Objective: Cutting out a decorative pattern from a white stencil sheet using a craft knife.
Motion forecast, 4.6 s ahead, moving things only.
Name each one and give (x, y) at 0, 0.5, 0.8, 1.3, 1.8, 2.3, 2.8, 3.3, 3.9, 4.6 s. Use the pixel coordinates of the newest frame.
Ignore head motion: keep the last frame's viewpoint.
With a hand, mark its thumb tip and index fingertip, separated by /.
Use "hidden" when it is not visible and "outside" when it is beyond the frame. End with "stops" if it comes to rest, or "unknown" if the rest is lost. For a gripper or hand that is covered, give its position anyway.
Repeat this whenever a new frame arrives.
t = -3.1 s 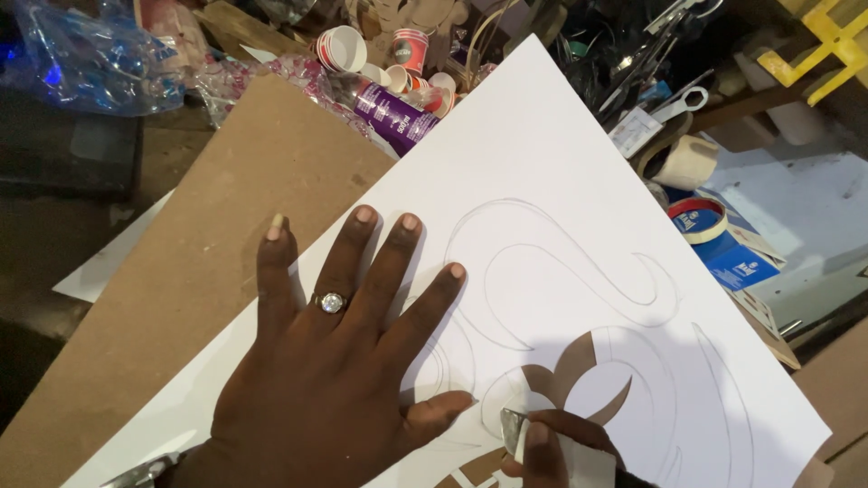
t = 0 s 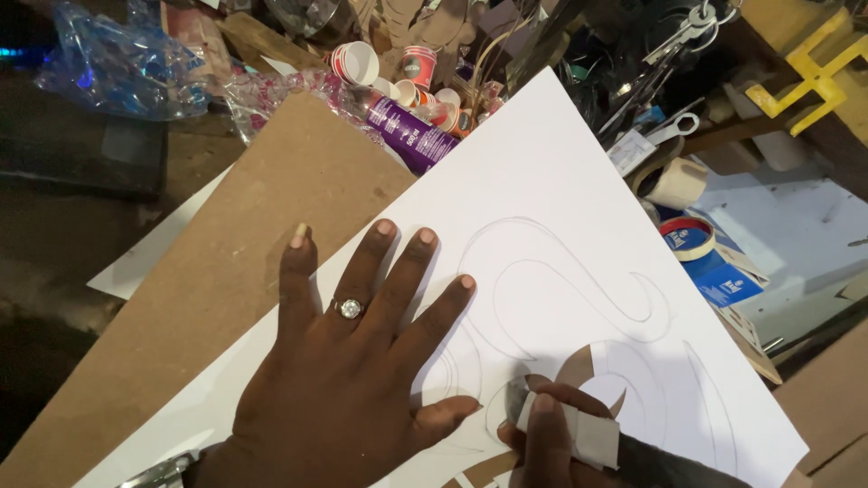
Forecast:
craft knife with white-wrapped handle: (586, 436) (578, 436) (574, 442) (570, 449) (571, 455) (580, 458) (576, 477) (585, 457) (536, 452) (556, 449)
left hand: (472, 408)/(457, 279) (475, 407)/(458, 278) (475, 408)/(458, 279) (474, 408)/(461, 278) (469, 408)/(458, 276) (474, 412)/(463, 280) (474, 418)/(465, 283) (468, 411)/(463, 288) (498, 451)/(493, 381) (483, 419)/(481, 379)
right hand: (557, 393)/(567, 393) (544, 396)/(538, 399) (534, 393)/(533, 399) (532, 413)/(529, 408) (527, 420)/(532, 411) (536, 435)/(530, 422) (538, 466)/(531, 449) (543, 426)/(547, 423) (520, 440)/(525, 430) (524, 407)/(529, 402)

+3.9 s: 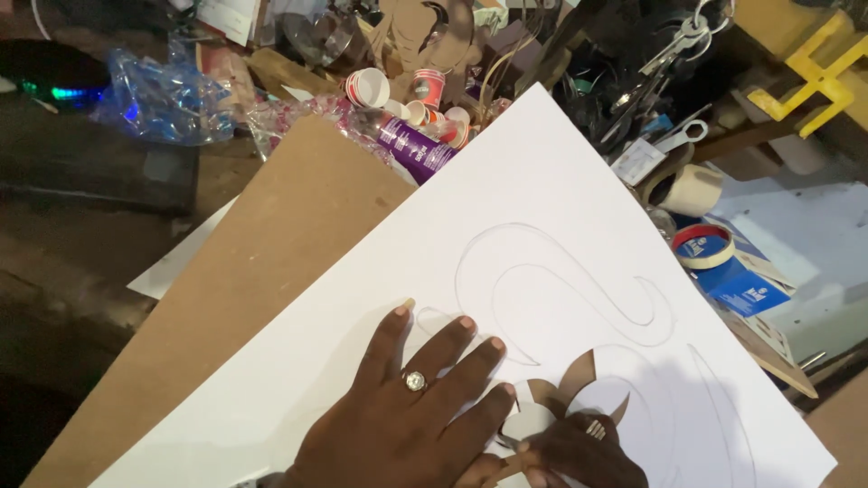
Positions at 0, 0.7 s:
craft knife with white-wrapped handle: (549, 468) (571, 464)
left hand: (505, 465)/(498, 395) (491, 434)/(487, 394)
right hand: (533, 455)/(537, 445) (536, 422)/(542, 417)

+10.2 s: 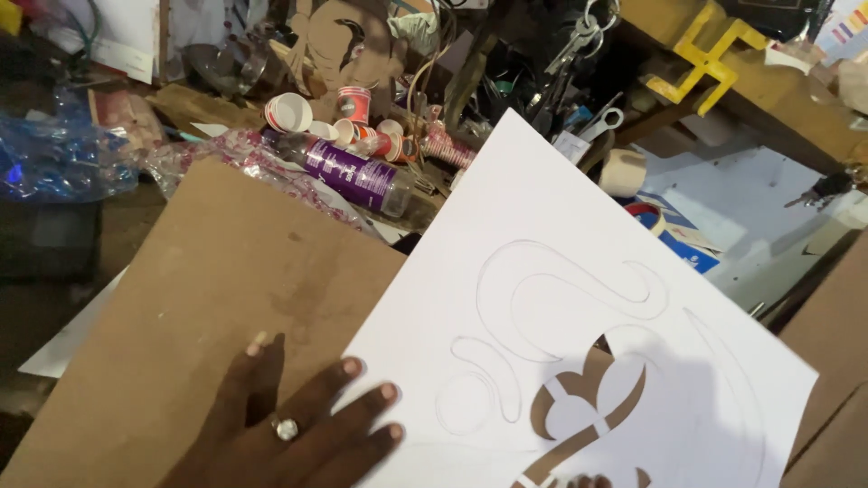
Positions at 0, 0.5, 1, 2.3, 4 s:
craft knife with white-wrapped handle: hidden hidden (558, 426) (556, 416) (591, 420)
white stencil sheet: (542, 359) (509, 368) (506, 349) stops
left hand: (359, 478)/(380, 429) (428, 440)/(418, 332) (448, 452)/(452, 369) stops

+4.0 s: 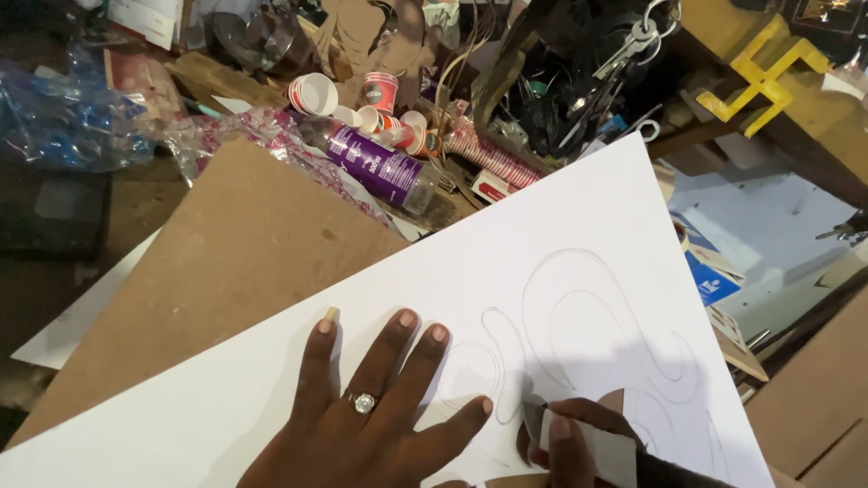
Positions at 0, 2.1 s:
craft knife with white-wrapped handle: (602, 451) outside
left hand: (472, 487)/(482, 394) outside/(485, 400)
right hand: (561, 411)/(559, 416) outside/(631, 468)

